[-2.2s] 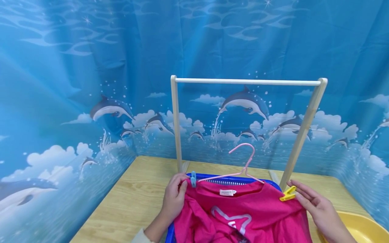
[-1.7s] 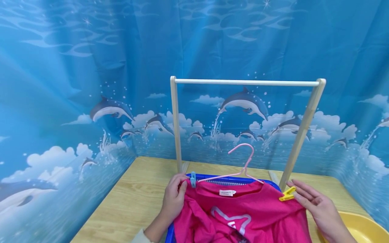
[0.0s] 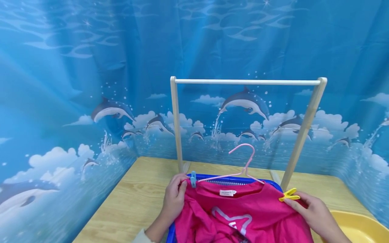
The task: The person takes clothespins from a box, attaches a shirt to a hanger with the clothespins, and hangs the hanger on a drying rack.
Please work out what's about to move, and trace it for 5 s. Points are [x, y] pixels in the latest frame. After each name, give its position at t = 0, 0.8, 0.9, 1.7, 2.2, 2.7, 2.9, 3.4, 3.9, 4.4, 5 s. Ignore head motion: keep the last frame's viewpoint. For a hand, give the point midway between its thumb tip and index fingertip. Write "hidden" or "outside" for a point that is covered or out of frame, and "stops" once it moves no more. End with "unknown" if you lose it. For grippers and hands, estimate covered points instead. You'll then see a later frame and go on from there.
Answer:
pink T-shirt pinned to a pink hanger: [236, 213] [237, 212] [236, 212] [236, 212] [236, 212] [236, 211] [236, 211] [238, 210] [240, 204] [242, 200] [244, 200]
left hand: [188, 181] [187, 182] [187, 182] [180, 176] [172, 181] [175, 194] [176, 195] [171, 190] [178, 195] [178, 200] [178, 200]
right hand: [284, 198] [284, 198] [285, 198] [288, 196] [289, 196] [289, 195] [290, 195] [293, 194] [299, 189] [304, 187] [307, 187]

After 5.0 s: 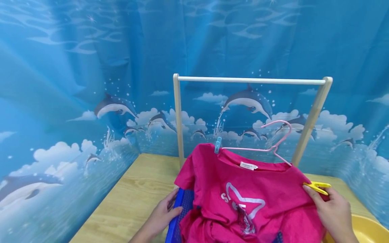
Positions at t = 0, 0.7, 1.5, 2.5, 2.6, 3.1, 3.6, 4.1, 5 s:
pink T-shirt pinned to a pink hanger: [245, 198] [240, 195] [243, 197] [243, 198] [243, 199] [248, 197] [251, 196] [258, 194] [264, 193]
blue plastic basket: [225, 221] [214, 220] [210, 221] [194, 221] [193, 222] [189, 221] [187, 220] stops
left hand: [179, 197] [164, 196] [158, 201] [142, 200] [141, 199] [139, 199] stops
right hand: [309, 187] [306, 189] [310, 190] [312, 190] [313, 190] [323, 189] [331, 187] [343, 188] [354, 187]

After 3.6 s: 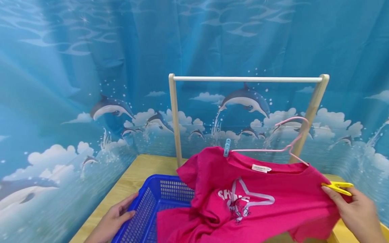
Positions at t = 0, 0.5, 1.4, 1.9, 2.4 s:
pink T-shirt pinned to a pink hanger: [250, 195] [257, 194] [263, 193] [268, 193] [278, 193]
right hand: [329, 185] [341, 186] [352, 185] [355, 186] [371, 186]

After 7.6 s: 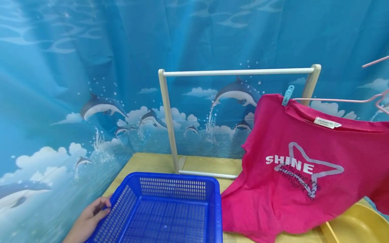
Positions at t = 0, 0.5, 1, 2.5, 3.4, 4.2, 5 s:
pink T-shirt pinned to a pink hanger: hidden hidden [285, 169] [259, 165] [255, 165] [255, 159] [245, 155]
left hand: [109, 207] [110, 208] [113, 201] [156, 129] [173, 130] [173, 135] [173, 136]

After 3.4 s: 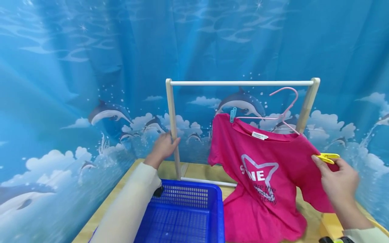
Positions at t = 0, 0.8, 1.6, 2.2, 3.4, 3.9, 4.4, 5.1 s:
pink T-shirt pinned to a pink hanger: [257, 173] [257, 167] [247, 163] [236, 159] [229, 162] stops
right hand: [319, 157] [319, 152] [310, 148] [297, 140] [278, 143] [275, 145] [284, 147] [289, 153]

